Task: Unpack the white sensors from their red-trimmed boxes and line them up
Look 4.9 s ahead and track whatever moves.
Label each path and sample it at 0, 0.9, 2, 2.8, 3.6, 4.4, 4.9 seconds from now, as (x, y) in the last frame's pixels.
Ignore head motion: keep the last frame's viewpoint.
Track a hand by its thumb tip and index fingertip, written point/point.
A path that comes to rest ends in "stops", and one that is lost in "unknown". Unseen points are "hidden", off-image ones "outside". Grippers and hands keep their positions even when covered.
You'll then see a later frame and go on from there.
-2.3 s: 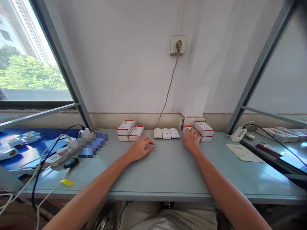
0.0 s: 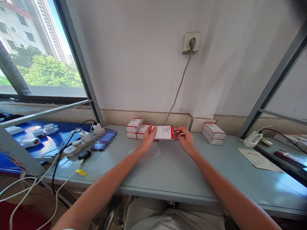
white box with red trim: (163, 132) (165, 134) (174, 134) (144, 126) stops
left hand: (157, 125)/(156, 130) (165, 133)/(159, 128) (167, 142)/(169, 130) (147, 128)/(144, 125) (150, 127)/(148, 126) (148, 133)/(149, 124) (142, 135)/(148, 123)
right hand: (177, 133)/(175, 131) (174, 134)/(174, 134) (183, 127)/(181, 130) (192, 128)/(190, 130) (188, 129)/(186, 130) stops

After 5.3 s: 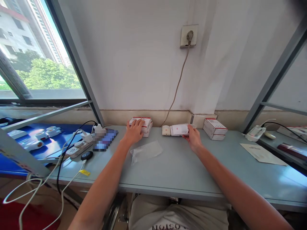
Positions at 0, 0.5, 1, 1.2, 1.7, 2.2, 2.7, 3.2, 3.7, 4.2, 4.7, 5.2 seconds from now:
white sensor: (179, 130) (179, 130) (180, 129) (177, 130) (168, 137) (164, 133) stops
clear plastic sleeve: (180, 130) (180, 130) (181, 129) (178, 130) (169, 136) (167, 133) (165, 134) stops
left hand: (140, 132)/(145, 122) (129, 118)/(128, 118) (129, 116)/(128, 116) (152, 124)/(147, 115) (171, 145)/(169, 129) (166, 140)/(166, 128) (166, 143)/(167, 130) (162, 141)/(164, 130) stops
right hand: (187, 124)/(187, 127) (187, 124)/(187, 127) (187, 124)/(187, 127) (183, 124)/(183, 127) (172, 131)/(172, 133) (174, 130)/(178, 130) (173, 129)/(170, 133) (172, 132)/(173, 135) (170, 137)/(171, 140) (172, 133)/(169, 132) (170, 135)/(169, 127) (169, 135)/(170, 137)

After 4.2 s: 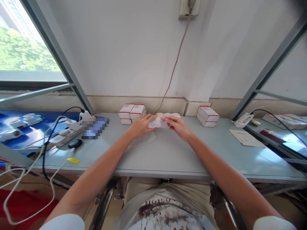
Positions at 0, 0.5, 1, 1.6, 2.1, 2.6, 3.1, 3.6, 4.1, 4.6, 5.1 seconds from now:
white sensor: (155, 121) (155, 122) (155, 122) (155, 122) (156, 122) (156, 122) (158, 120) (165, 117) (174, 115) (175, 112) (172, 115)
clear plastic sleeve: (157, 121) (156, 121) (157, 120) (157, 121) (157, 121) (157, 121) (157, 121) (154, 120) (143, 135) (142, 136) (131, 137)
left hand: (156, 128)/(157, 117) (155, 128)/(157, 117) (156, 128)/(158, 116) (157, 128)/(158, 116) (158, 128)/(160, 115) (159, 127)/(159, 114) (160, 126)/(159, 114) (157, 125)/(157, 116) (144, 139)/(142, 125) (152, 144)/(153, 133) (163, 123)/(163, 110)
right hand: (165, 119)/(162, 119) (164, 122)/(162, 115) (163, 122)/(163, 124) (163, 124)/(165, 128) (163, 122)/(166, 128) (163, 120)/(166, 127) (165, 117)/(169, 124) (175, 111)/(176, 119) (183, 112)/(184, 117) (185, 110)/(185, 116) (181, 108)/(180, 116)

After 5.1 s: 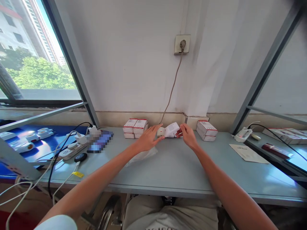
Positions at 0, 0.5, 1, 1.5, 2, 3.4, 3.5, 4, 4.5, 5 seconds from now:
white sensor: (172, 130) (163, 132) (178, 126) (163, 142) (160, 145) stops
white box with red trim: (207, 128) (207, 128) (207, 128) (207, 128) (207, 128) (207, 128) (207, 128) (202, 126) (160, 128) (158, 135)
left hand: (164, 137)/(163, 125) (163, 140)/(161, 130) (160, 139)/(161, 132) (154, 140)/(154, 141) (159, 140)/(160, 138) (159, 139)/(160, 137) (159, 139)/(160, 137) (159, 138)/(160, 137) (159, 133)/(155, 131) (158, 130)/(156, 128)
right hand: (180, 123)/(180, 130) (166, 132)/(168, 133) (180, 124)/(180, 126) (164, 139)/(165, 141) (162, 142)/(164, 143) (201, 130)/(210, 123) (202, 130)/(209, 123) (198, 130)/(202, 123) (163, 137)/(161, 131) (168, 133)/(169, 124)

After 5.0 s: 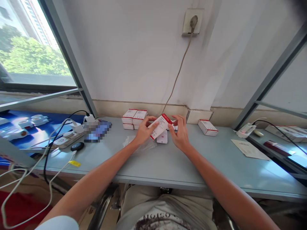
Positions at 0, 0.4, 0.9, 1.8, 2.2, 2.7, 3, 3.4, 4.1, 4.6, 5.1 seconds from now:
white box with red trim: (160, 127) (161, 129) (160, 127) (159, 128) (160, 130) (161, 129) (161, 130) (163, 128) (145, 107) (129, 109) (131, 109)
white sensor in clear sleeve: hidden hidden hidden hidden hidden (175, 122) (176, 123) (177, 123) (183, 119) (180, 120) (178, 121)
left hand: (159, 122)/(157, 120) (160, 123)/(159, 123) (158, 120)/(156, 122) (159, 121)/(156, 122) (160, 123)/(158, 124) (160, 122)/(157, 122) (160, 122)/(157, 123) (160, 125)/(159, 121) (144, 116)/(138, 107) (132, 112)/(123, 108) (135, 115)/(125, 109)
right hand: (170, 125)/(171, 116) (174, 120)/(169, 121) (174, 122)/(170, 121) (170, 125)/(166, 119) (171, 126)/(168, 127) (181, 116)/(180, 120) (173, 120)/(173, 123) (177, 117)/(175, 122) (189, 116)/(187, 120) (186, 117)/(185, 121) (185, 117)/(184, 121)

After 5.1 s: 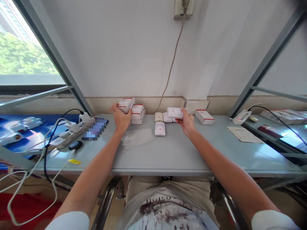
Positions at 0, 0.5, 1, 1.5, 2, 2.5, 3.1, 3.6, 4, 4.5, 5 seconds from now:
white sensor in clear sleeve: (175, 113) (175, 113) (175, 114) (163, 122) (159, 120) (157, 119) (155, 119) stops
left hand: (131, 110)/(120, 104) (129, 108)/(119, 105) (130, 107)/(116, 103) (164, 131)/(161, 114) (162, 128)/(159, 115) (159, 125)/(157, 113) (158, 124)/(155, 113) (157, 123)/(154, 112) (159, 125)/(156, 113) stops
right hand: (182, 109)/(181, 113) (181, 108)/(180, 112) (180, 108)/(179, 113) (162, 118)/(164, 118) (165, 116)/(166, 119) (167, 114)/(167, 116) (163, 118)/(162, 116) (166, 116)/(165, 122) (164, 119)/(164, 121) (164, 120)/(167, 126) (164, 121)/(164, 125)

